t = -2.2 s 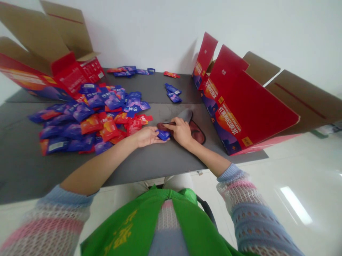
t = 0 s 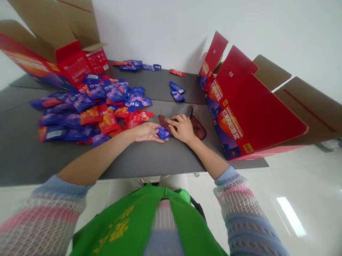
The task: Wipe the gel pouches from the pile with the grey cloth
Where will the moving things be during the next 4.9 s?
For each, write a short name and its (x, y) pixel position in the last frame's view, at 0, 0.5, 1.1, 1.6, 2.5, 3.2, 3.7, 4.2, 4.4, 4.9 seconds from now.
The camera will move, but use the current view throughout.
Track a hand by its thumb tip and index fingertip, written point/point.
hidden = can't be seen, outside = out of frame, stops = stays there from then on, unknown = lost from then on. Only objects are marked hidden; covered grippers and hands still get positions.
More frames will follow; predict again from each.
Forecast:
blue gel pouch: (164, 133) (168, 129) (161, 137) (167, 128) (160, 126) (167, 127) (163, 128) (164, 131) (165, 129) (163, 133)
grey and brown cloth: (184, 122) (193, 120) (179, 130) (196, 132) (180, 126) (197, 127) (181, 128) (190, 128) (194, 126) (185, 131)
right hand: (169, 125)/(165, 120) (186, 115)/(184, 111) (168, 134)/(159, 130) (185, 131)/(179, 128) (163, 139)/(157, 126) (185, 118)/(186, 113) (167, 131)/(159, 125) (175, 123)/(171, 120) (182, 120)/(177, 118) (168, 130)/(161, 126)

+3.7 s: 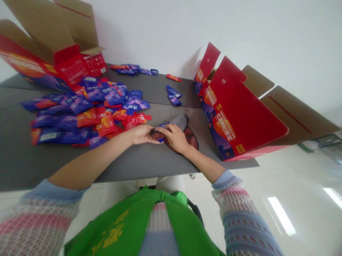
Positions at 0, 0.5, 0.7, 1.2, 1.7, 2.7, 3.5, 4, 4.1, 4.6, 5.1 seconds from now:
grey and brown cloth: (179, 131) (187, 131) (191, 129) (182, 133) (188, 133) (183, 133) (179, 135) (191, 131) (192, 132) (186, 132) (181, 133)
right hand: (165, 134)/(157, 128) (173, 125)/(169, 123) (179, 123)/(175, 121) (166, 133)/(159, 128) (177, 123)/(177, 115) (170, 141)/(162, 145) (165, 136)/(156, 132) (176, 126)/(172, 123) (180, 124)/(176, 122) (173, 129)/(166, 123) (164, 137)/(156, 134)

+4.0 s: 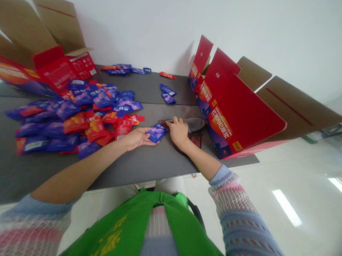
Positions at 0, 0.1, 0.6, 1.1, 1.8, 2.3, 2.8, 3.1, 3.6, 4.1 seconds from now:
blue gel pouch: (158, 132) (157, 132) (156, 134) (155, 132) (158, 133) (156, 137) (158, 134) (151, 136) (153, 129) (157, 129)
grey and brown cloth: (186, 130) (188, 130) (181, 131) (175, 133) (189, 129) (182, 132) (186, 134) (176, 131) (174, 131) (187, 126)
left hand: (152, 136)/(158, 131) (152, 136)/(158, 131) (151, 137)/(157, 133) (146, 139)/(156, 133) (150, 136)/(157, 133) (151, 136)/(158, 133) (151, 137)/(158, 133) (147, 127)/(153, 127) (149, 134)/(155, 130) (151, 134)/(156, 131)
right hand: (170, 125)/(166, 123) (175, 123)/(170, 121) (167, 128)/(160, 123) (158, 138)/(149, 135) (186, 119)/(177, 116) (164, 128)/(159, 126) (174, 126)/(169, 121) (158, 131)/(152, 128) (154, 143)/(150, 141) (177, 125)/(171, 122)

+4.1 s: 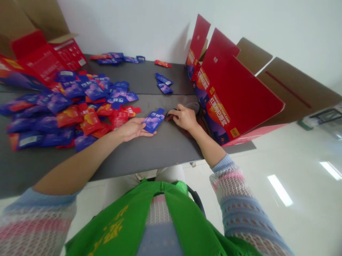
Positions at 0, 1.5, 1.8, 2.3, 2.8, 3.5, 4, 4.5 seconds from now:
grey and brown cloth: (184, 116) (173, 123) (177, 122) (189, 120) (177, 124) (185, 122) (177, 124) (175, 126)
left hand: (148, 125)/(154, 123) (150, 127)/(154, 124) (150, 127)/(153, 123) (149, 128)/(149, 124) (156, 135)/(153, 135) (157, 140)/(156, 135) (157, 141)/(157, 142) (157, 136)/(155, 140)
right hand: (174, 115)/(169, 113) (156, 122)/(150, 119) (162, 116)/(159, 113) (178, 108)/(177, 104) (162, 117)/(159, 110) (168, 115)/(169, 114) (157, 124)/(157, 117) (160, 130)/(152, 132)

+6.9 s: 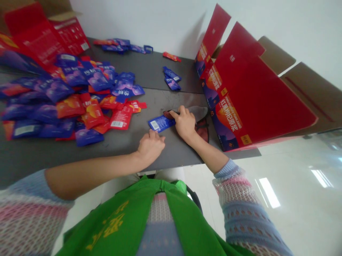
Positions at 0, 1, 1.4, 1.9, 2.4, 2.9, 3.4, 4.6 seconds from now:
blue gel pouch: (161, 123) (155, 122) (161, 122) (153, 122) (161, 122) (156, 124) (149, 123) (155, 125)
grey and brown cloth: (190, 122) (182, 119) (197, 121) (179, 122) (196, 119) (183, 118) (175, 117) (181, 116)
right hand: (174, 116)/(170, 113) (162, 126)/(159, 127) (181, 115)/(178, 116) (158, 130)/(151, 126) (180, 112)/(179, 109) (160, 118)/(159, 114) (157, 130)/(150, 129) (161, 120)/(157, 117)

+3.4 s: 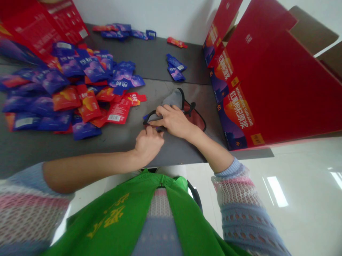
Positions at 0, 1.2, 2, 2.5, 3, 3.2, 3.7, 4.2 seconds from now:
blue gel pouch: (149, 117) (155, 119) (154, 119) (159, 115) (155, 127) (155, 119) (159, 115) (159, 115)
grey and brown cloth: (177, 111) (183, 109) (182, 110) (199, 112) (174, 110) (185, 109) (196, 109) (196, 110)
right hand: (157, 125)/(150, 123) (161, 114)/(158, 110) (162, 117)/(155, 114) (180, 104)/(179, 98) (157, 124)/(146, 119) (165, 113)/(159, 110) (183, 105)/(178, 97) (177, 110)/(170, 105)

